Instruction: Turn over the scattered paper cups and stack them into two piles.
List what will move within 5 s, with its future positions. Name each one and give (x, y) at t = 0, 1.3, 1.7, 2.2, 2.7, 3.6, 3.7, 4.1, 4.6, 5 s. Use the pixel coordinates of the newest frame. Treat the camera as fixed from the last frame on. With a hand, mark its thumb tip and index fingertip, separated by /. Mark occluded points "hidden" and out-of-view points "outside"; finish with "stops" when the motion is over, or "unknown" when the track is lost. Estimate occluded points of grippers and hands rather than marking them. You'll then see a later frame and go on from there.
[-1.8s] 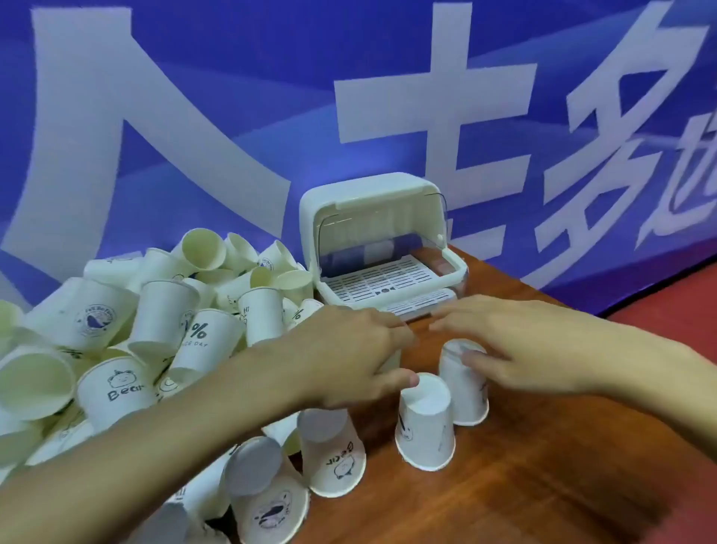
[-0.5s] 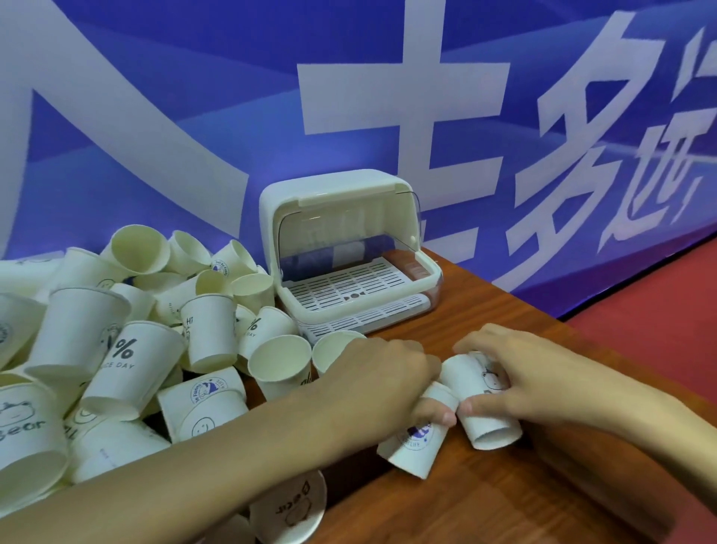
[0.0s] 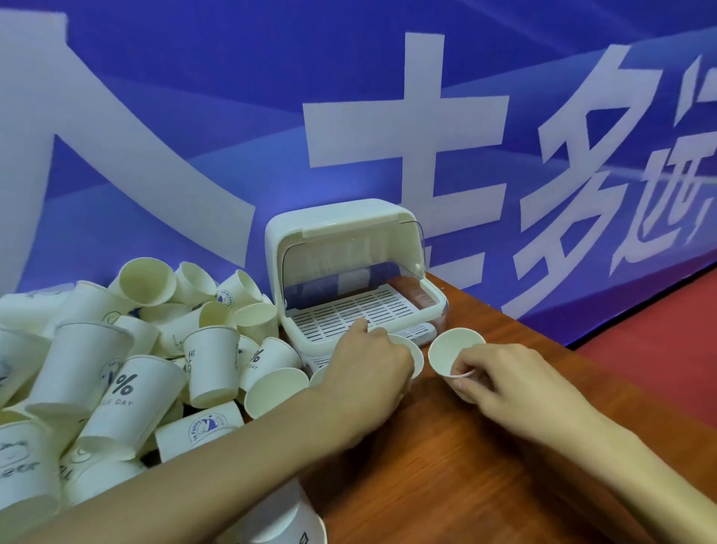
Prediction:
whale logo paper cup: (406, 359) (386, 382) stops
Bear paper cup: (457, 361) (444, 376) stops
white printed paper cup: (276, 394) (281, 423) (263, 424) (338, 304) (415, 339) hidden hidden hidden hidden hidden
white cartoon paper cup: hidden (326, 418) (325, 412) (422, 280) (455, 338) (451, 346) stops
whale logo paper cup: (11, 365) (11, 365) (11, 365) (11, 365) (11, 365) (11, 365) (11, 365) (3, 371) outside (99, 271)
whale logo paper cup: (78, 371) (78, 371) (78, 371) (78, 371) (78, 371) (78, 371) (78, 371) (78, 371) (43, 356) (142, 266)
left hand: (412, 371)/(406, 369) (295, 414)/(274, 409) (280, 416)/(252, 427) (353, 306)/(323, 314) (421, 350)/(403, 346) (233, 313)/(228, 312) (143, 310)/(145, 310) outside/(2, 312) outside (78, 263)/(70, 261)
right hand: (451, 378)/(463, 386) (304, 425)/(311, 393) (316, 424)/(326, 415) (436, 289)/(440, 289) (463, 342)/(475, 359) (263, 330)/(265, 324) (192, 342)/(198, 323) (42, 353)/(63, 302) (27, 330)/(33, 322) (149, 264)/(151, 267)

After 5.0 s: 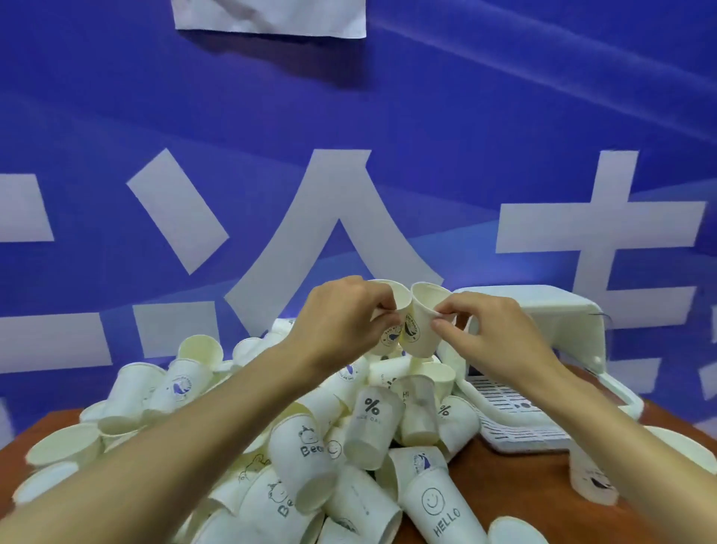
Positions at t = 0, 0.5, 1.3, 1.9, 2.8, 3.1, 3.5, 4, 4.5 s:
whale logo paper cup: (388, 317) (627, 380) (617, 439) (620, 438) hidden hidden hidden hidden hidden
whale logo paper cup: (426, 320) (681, 380) (697, 423) (667, 439) hidden hidden hidden hidden hidden
white paper cup: (248, 421) (248, 421) (248, 421) (248, 421) (248, 421) (249, 416) (254, 407) (313, 355) (578, 380)
percent sign paper cup: (373, 425) (373, 425) (373, 425) (373, 425) (373, 425) (373, 425) (361, 433) (375, 394) (651, 391)
left hand: (402, 312)/(394, 310) (653, 382)/(628, 370) (625, 453)/(618, 455) (628, 464)/(610, 450) (262, 408)/(248, 400) (251, 455)/(241, 434) (244, 424)/(236, 435) (314, 363)/(302, 370) (583, 370)/(568, 369)
right hand: (436, 320)/(434, 322) (698, 379)/(689, 375) outside/(716, 423) (677, 452)/(700, 480) (353, 388)/(355, 368) (346, 407)/(352, 374) (339, 413)/(340, 395) (381, 386)/(391, 389) (660, 388)/(656, 384)

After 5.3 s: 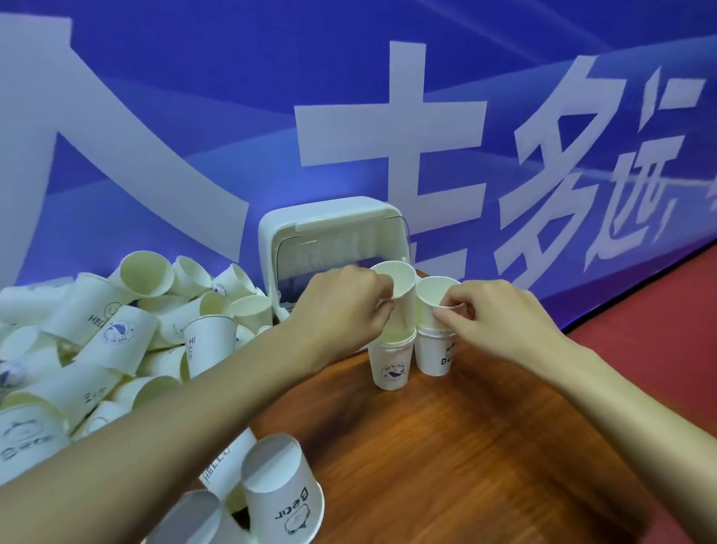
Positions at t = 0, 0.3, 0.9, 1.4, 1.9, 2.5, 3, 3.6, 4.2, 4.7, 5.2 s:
white paper cup: (394, 297) (389, 310) (399, 324) hidden hidden hidden hidden hidden hidden hidden hidden
percent sign paper cup: (436, 305) (434, 317) (431, 314) (421, 323) hidden hidden hidden hidden hidden hidden hidden
white paper cup: outside outside outside outside outside outside outside (362, 282) (392, 297) (401, 324) (389, 325)
Bear paper cup: (27, 443) (27, 443) (27, 443) (27, 443) (27, 443) (15, 468) (15, 395) (429, 275) (443, 284) (434, 311) (427, 313)
left hand: (392, 295)/(386, 297) (382, 314)/(376, 315) (416, 346)/(389, 336) (267, 362)/(252, 327) outside outside outside (366, 285)/(352, 279) (406, 305)/(393, 302) (407, 332)/(396, 334) (344, 323)/(332, 312)
right hand: (436, 306)/(447, 314) (425, 327)/(454, 343) (423, 324)/(440, 329) (294, 352)/(308, 324) (43, 388)/(56, 351) outside outside/(12, 379) (432, 266)/(433, 264) (454, 278)/(453, 278) (434, 320)/(434, 326) (405, 309)/(410, 301)

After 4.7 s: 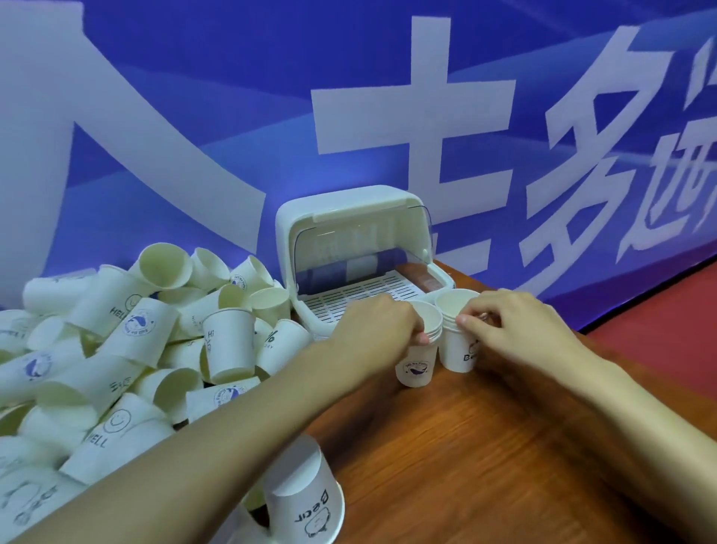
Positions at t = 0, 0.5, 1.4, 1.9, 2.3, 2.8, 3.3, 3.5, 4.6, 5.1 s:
white paper cup: hidden hidden outside outside outside (138, 307) (418, 281) (417, 292) (367, 329) hidden
cartoon animal paper cup: hidden (95, 391) (95, 391) (53, 409) (32, 395) (244, 283) (479, 261) (480, 273) (416, 313) (416, 313)
left hand: (430, 328)/(418, 330) (364, 319)/(351, 307) outside outside outside (133, 314)/(142, 311) (420, 282)/(415, 279) (420, 296)/(416, 292) (376, 336)/(360, 329) (62, 367)/(62, 369)
right hand: (459, 315)/(458, 322) (428, 304)/(433, 295) (11, 400)/(43, 394) outside outside/(18, 412) (242, 296)/(235, 286) (502, 267)/(492, 262) (501, 277)/(494, 275) (418, 287)/(424, 302) (169, 333)/(176, 319)

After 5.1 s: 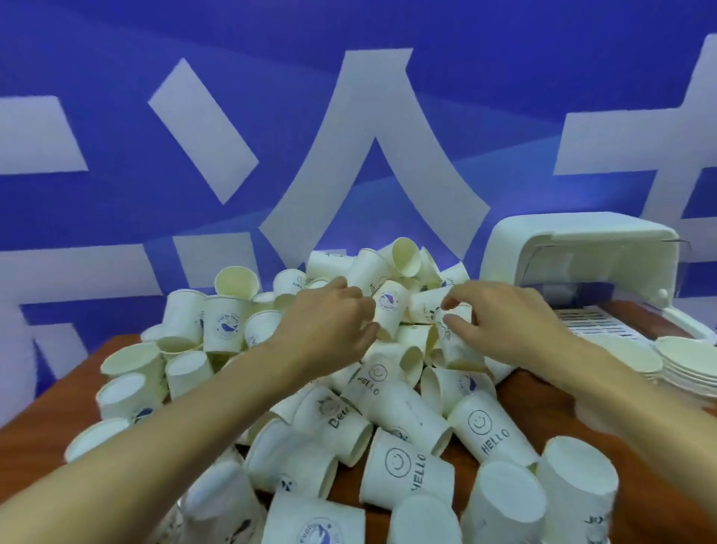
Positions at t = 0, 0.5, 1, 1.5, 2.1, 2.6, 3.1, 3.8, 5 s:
HELLO smiley paper cup: (366, 271) (369, 268) (372, 250) (545, 286) (644, 340) (642, 355) (637, 355) hidden hidden
white printed paper cup: (401, 257) (397, 254) (403, 225) (600, 233) outside (679, 350) hidden hidden hidden
white paper cup: (395, 361) (395, 361) (395, 361) (395, 361) (395, 361) (395, 361) (395, 361) (397, 367) (615, 307)
HELLO smiley paper cup: (491, 432) (491, 432) (491, 432) (491, 432) (491, 432) (491, 432) (491, 432) (486, 432) (682, 290)
left hand: (379, 318)/(368, 320) (369, 274)/(363, 247) (373, 246)/(366, 244) (562, 269)/(531, 272) (670, 348)/(636, 342) (649, 369)/(625, 374) (618, 356)/(601, 336) (401, 388)/(362, 394) (640, 300)/(614, 298)
right hand: (442, 313)/(440, 303) (398, 271)/(401, 263) (412, 241)/(416, 248) (631, 229)/(631, 231) outside (689, 361)/(686, 373) (657, 341)/(644, 331) (434, 405)/(439, 383) (704, 305)/(709, 302)

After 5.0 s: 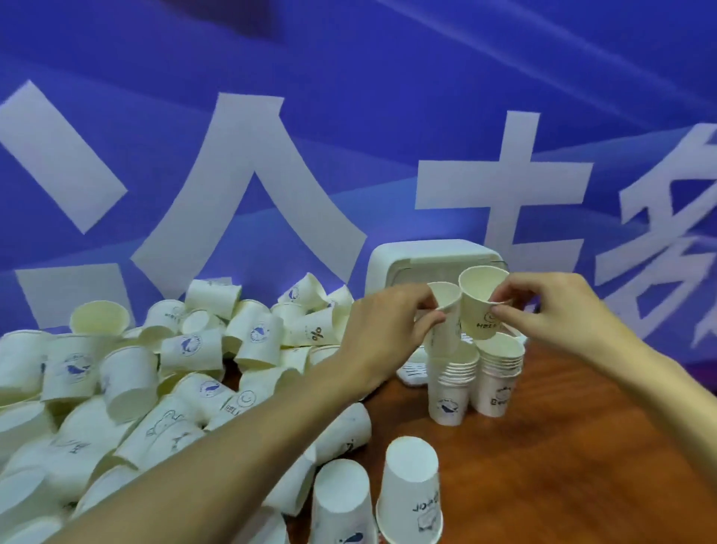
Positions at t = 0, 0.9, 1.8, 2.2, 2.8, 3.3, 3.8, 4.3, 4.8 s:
white paper cup: (443, 317) (465, 350) (459, 352) (459, 352) (459, 352) hidden hidden hidden hidden
HELLO smiley paper cup: (483, 301) (495, 343) (500, 342) (500, 342) (500, 342) hidden hidden hidden hidden
HI paper cup: (334, 349) (334, 349) (330, 359) (327, 367) (437, 302) (472, 334) (473, 349) (433, 348) hidden
whale logo paper cup: (341, 432) (341, 432) (339, 436) (331, 425) (490, 289) (507, 325) (498, 339) (484, 344) (484, 344)
whale logo paper cup: (259, 339) (259, 339) (259, 339) (259, 339) (259, 339) (259, 339) (259, 339) (259, 339) (265, 326)
left hand: (447, 310)/(433, 309) (468, 358)/(453, 367) (317, 362)/(325, 328) (330, 353)/(329, 354) (437, 301)/(429, 301) (472, 337)/(468, 335) (478, 361)/(469, 359) (424, 329)/(409, 333) (262, 359)/(281, 314)
right hand: (492, 311)/(492, 308) (491, 348)/(492, 356) (323, 420)/(294, 428) (320, 431)/(315, 427) (504, 284)/(503, 278) (516, 320)/(518, 325) (497, 346)/(501, 364) (462, 322)/(460, 324) (321, 329)/(345, 333)

